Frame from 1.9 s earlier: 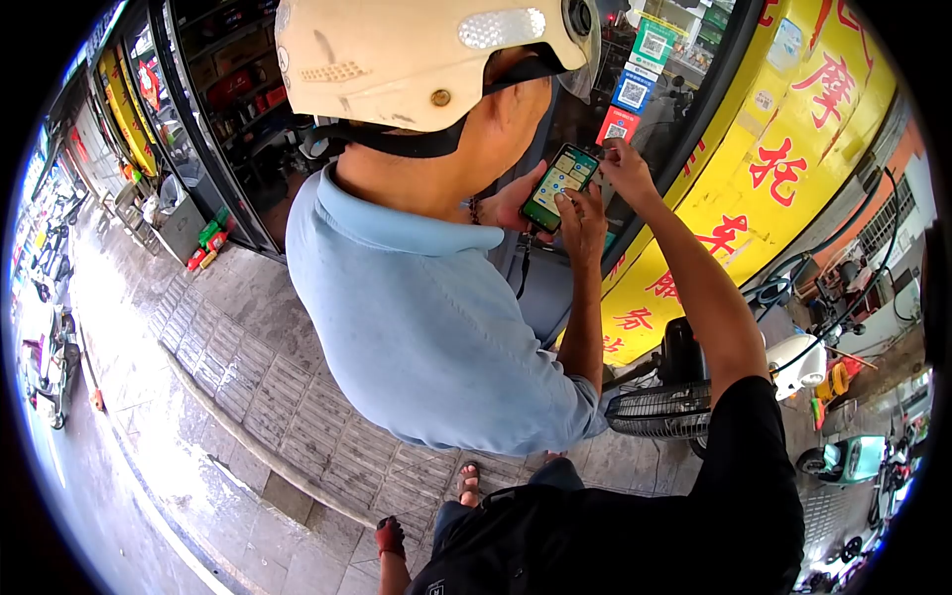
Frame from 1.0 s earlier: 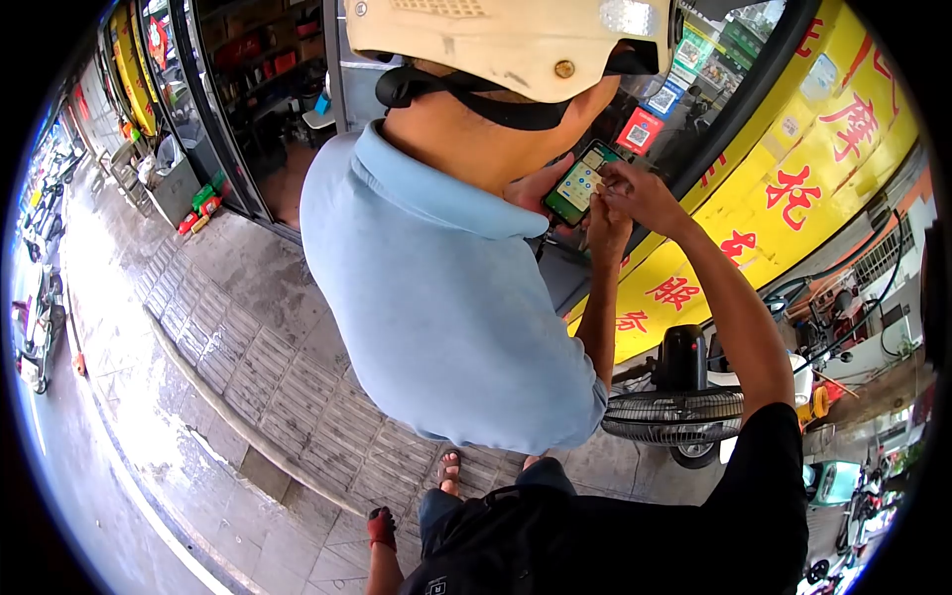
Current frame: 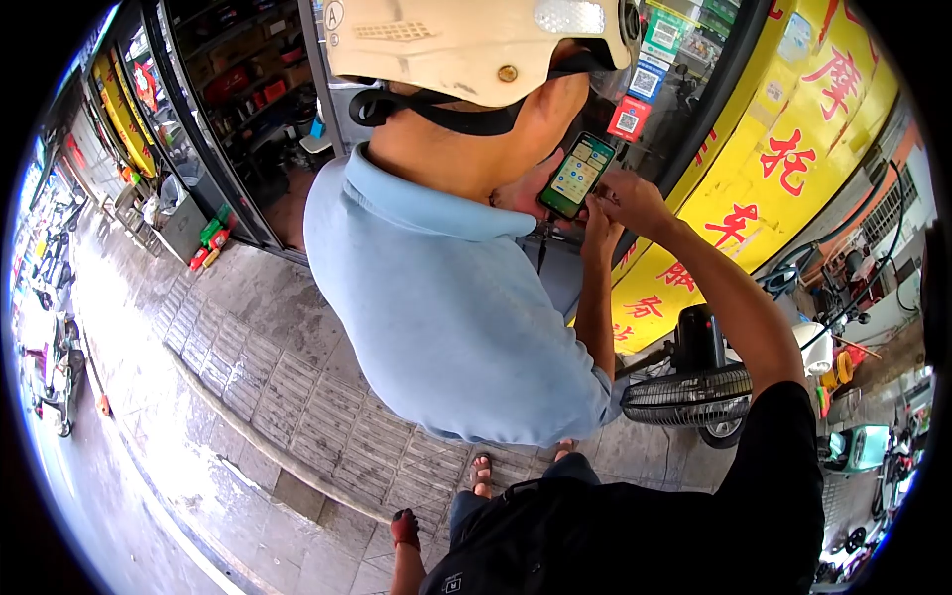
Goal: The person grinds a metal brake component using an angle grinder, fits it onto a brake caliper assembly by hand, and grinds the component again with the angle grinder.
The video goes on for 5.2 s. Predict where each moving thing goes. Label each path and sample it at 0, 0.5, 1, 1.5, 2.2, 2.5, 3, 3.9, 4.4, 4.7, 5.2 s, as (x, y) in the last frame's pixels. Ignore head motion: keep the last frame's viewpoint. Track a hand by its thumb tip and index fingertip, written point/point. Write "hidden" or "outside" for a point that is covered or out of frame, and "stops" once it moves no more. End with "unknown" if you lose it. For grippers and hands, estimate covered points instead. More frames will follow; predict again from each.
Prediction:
left hand: (407, 507)/(408, 511) (408, 508)/(409, 512) (406, 509)/(405, 515) (406, 502)/(406, 507) (400, 507)/(401, 514) (405, 511)/(409, 514) (404, 505)/(405, 511) (436, 486)/(437, 485) (447, 524)/(451, 527) (450, 510)/(454, 514) (451, 512)/(449, 512)
right hand: (600, 199)/(608, 190) (605, 207)/(592, 196) (650, 161)/(640, 134) (661, 185)/(658, 179) (634, 164)/(654, 179) (635, 165)/(649, 176) (642, 197)/(644, 187) (746, 235)/(741, 218) (745, 237)/(741, 217) (737, 218)/(733, 198) (660, 125)/(666, 113)

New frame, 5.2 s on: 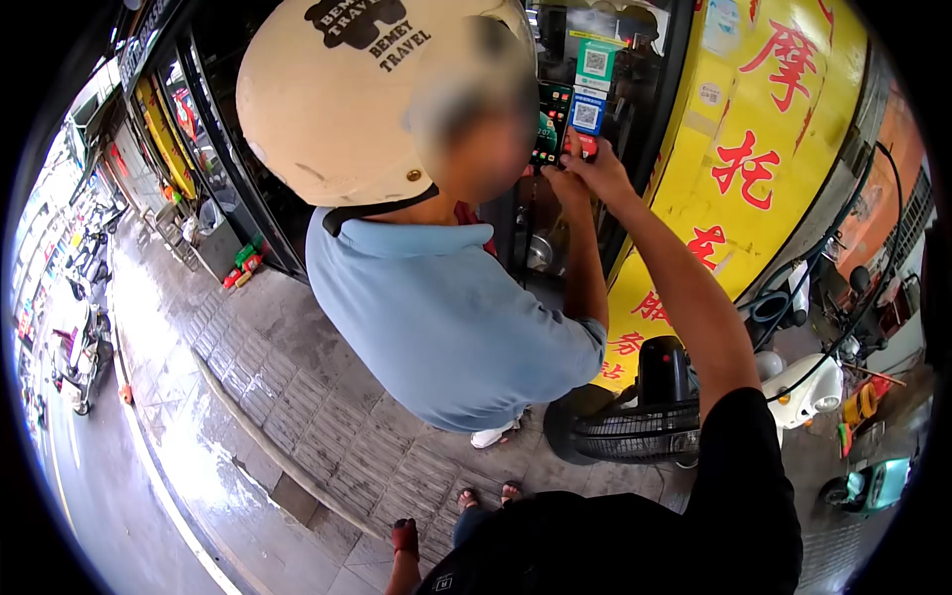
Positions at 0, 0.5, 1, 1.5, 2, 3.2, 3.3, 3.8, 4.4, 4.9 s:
left hand: (410, 520)/(411, 521) (409, 539)/(411, 542) (409, 536)/(413, 538) (409, 543)/(414, 545) stops
right hand: (571, 155)/(589, 142) (545, 165)/(569, 151) (524, 177)/(551, 158) (524, 174)/(551, 156) (538, 164)/(555, 153) (551, 116)/(556, 115) (551, 115)/(557, 115) (554, 117)/(554, 116) (540, 129)/(551, 115) (538, 125)/(550, 112)

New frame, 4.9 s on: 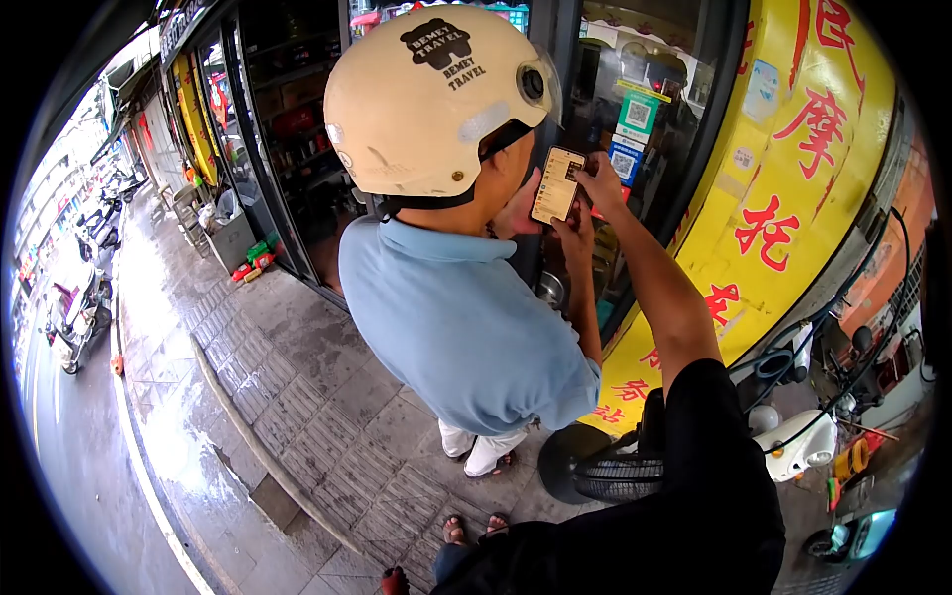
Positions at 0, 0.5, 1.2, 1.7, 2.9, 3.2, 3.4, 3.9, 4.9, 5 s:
left hand: (399, 561)/(400, 562) (400, 556)/(402, 561) (398, 537)/(398, 544) (398, 532)/(399, 532) (406, 524)/(407, 528) (404, 524)/(405, 527) (404, 525)/(405, 528) (405, 529)/(406, 532) (409, 540)/(409, 537) (409, 543)/(408, 538)
right hand: (577, 171)/(590, 159) (598, 174)/(600, 161) (747, 201)/(750, 214) (752, 220)/(753, 226) (733, 210)/(735, 210) stops

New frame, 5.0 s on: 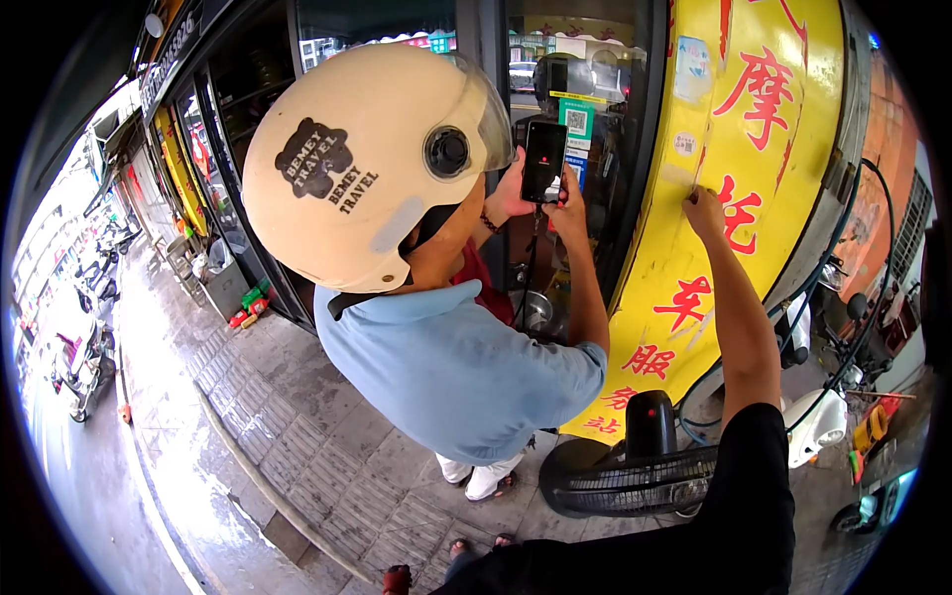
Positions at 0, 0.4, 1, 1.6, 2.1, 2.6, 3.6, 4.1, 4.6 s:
left hand: (409, 567)/(408, 562) (397, 570)/(399, 576) outside outside outside outside outside outside outside
right hand: (687, 201)/(692, 199) (681, 199)/(688, 200) (524, 395)/(521, 387) (397, 538)/(393, 529) (422, 580)/(420, 575) outside outside outside outside

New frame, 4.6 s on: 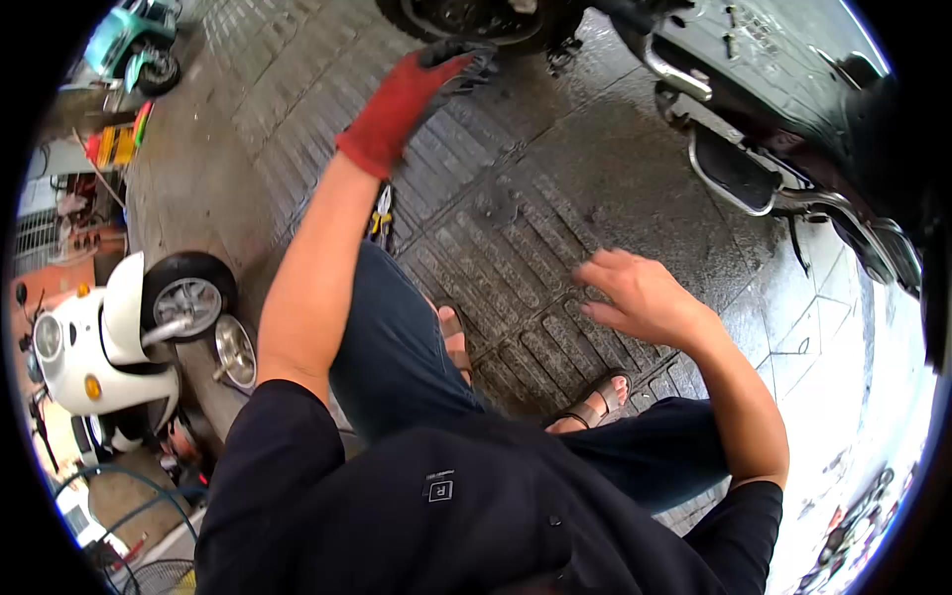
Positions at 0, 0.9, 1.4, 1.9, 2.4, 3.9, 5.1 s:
blue angle grinder: (352, 191) (358, 184) (477, 216) (578, 281) (585, 281) (601, 285) (595, 288)
left hand: (466, 68)/(465, 65) (366, 219)/(341, 208) (452, 251)/(463, 249) (509, 334)/(513, 321) (505, 336)/(513, 308) (525, 325)/(543, 310) (500, 217)/(478, 186)
right hand: (605, 305)/(597, 280) (653, 331)/(655, 311) (533, 244)/(531, 243) (576, 270)/(578, 263) (596, 256)/(593, 258) (626, 259)/(619, 266) (601, 265)/(602, 267)

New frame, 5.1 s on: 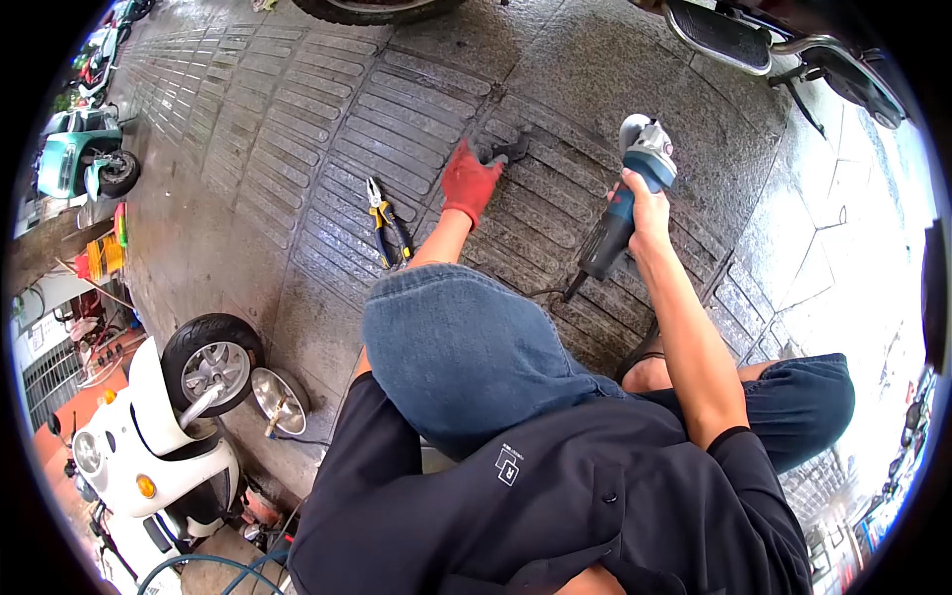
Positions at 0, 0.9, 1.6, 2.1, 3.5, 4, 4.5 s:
blue angle grinder: (628, 201) (603, 213) (586, 213) hidden hidden (578, 212) (579, 210)
small metal brake component: (510, 149) (527, 180) (533, 182) (536, 184) stops
left hand: (501, 162)/(467, 140) (529, 205)/(500, 169) (544, 203)/(526, 189) (551, 200)/(533, 191) stops
right hand: (626, 171)/(628, 176) (585, 207)/(604, 203) (565, 210)/(595, 205) unknown

